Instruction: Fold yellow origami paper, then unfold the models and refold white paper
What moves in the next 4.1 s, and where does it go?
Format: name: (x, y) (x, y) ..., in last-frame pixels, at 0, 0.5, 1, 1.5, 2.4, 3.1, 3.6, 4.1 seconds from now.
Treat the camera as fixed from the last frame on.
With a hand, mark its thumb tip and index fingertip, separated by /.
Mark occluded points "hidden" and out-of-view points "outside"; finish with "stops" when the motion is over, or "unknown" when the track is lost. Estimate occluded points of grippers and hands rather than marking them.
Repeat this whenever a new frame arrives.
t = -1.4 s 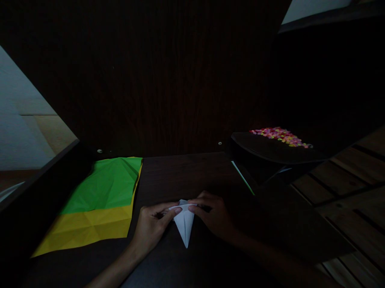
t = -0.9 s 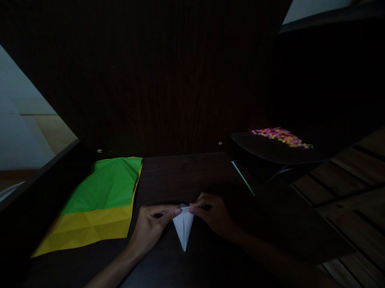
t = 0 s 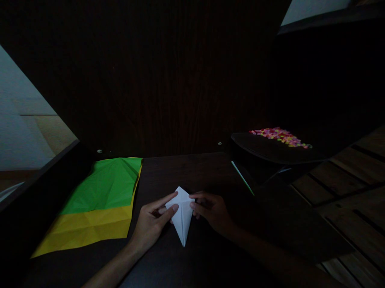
white folded origami paper: (182, 214) (182, 217) (183, 221) (189, 221) (182, 207) stops
left hand: (179, 207)/(177, 193) (180, 210)/(179, 193) (178, 205)/(179, 196) (176, 214)/(182, 205) (171, 202)/(173, 192) (177, 219)/(176, 194) (173, 219)/(174, 199) (167, 213)/(173, 199)
right hand: (191, 206)/(188, 199) (193, 204)/(191, 204) (192, 210)/(188, 209) (195, 204)/(191, 204) (196, 199)/(190, 196) (197, 210)/(188, 198) (197, 217)/(188, 199) (198, 215)/(188, 198)

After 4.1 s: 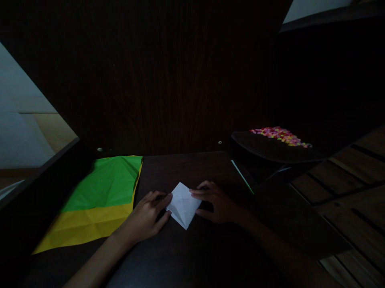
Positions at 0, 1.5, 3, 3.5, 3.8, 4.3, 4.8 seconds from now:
white folded origami paper: (184, 206) (184, 210) (183, 216) (182, 216) (180, 215) stops
left hand: (168, 211)/(174, 197) (167, 210)/(178, 198) (174, 202)/(176, 206) (172, 201)/(173, 203) (172, 200)/(172, 203) (171, 200)/(172, 190) (169, 199)/(166, 203)
right hand: (198, 213)/(189, 196) (196, 208)/(187, 201) (193, 201)/(188, 196) (202, 208)/(190, 195) (198, 210)/(189, 197) (200, 207)/(189, 197) (197, 209)/(189, 199)

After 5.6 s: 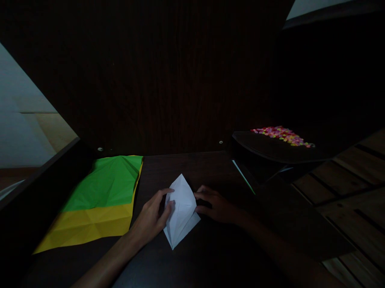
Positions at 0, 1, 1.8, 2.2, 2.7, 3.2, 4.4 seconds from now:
left hand: (171, 204)/(173, 193) (173, 203)/(179, 187) (167, 202)/(170, 185) (170, 206)/(172, 186) (172, 207)/(178, 201) (178, 213)/(179, 201) (185, 224)/(182, 203)
right hand: (195, 211)/(188, 201) (194, 213)/(185, 192) (194, 209)/(186, 191) (194, 209)/(186, 191) (195, 204)/(188, 191) (196, 201)/(189, 197) (190, 207)/(186, 200)

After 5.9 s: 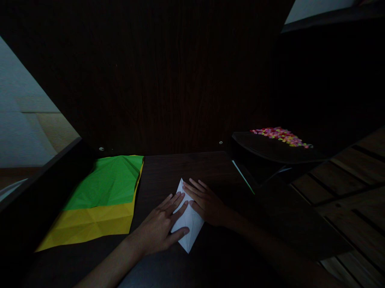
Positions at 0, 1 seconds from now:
left hand: (186, 232)/(192, 203) (186, 241)/(196, 214)

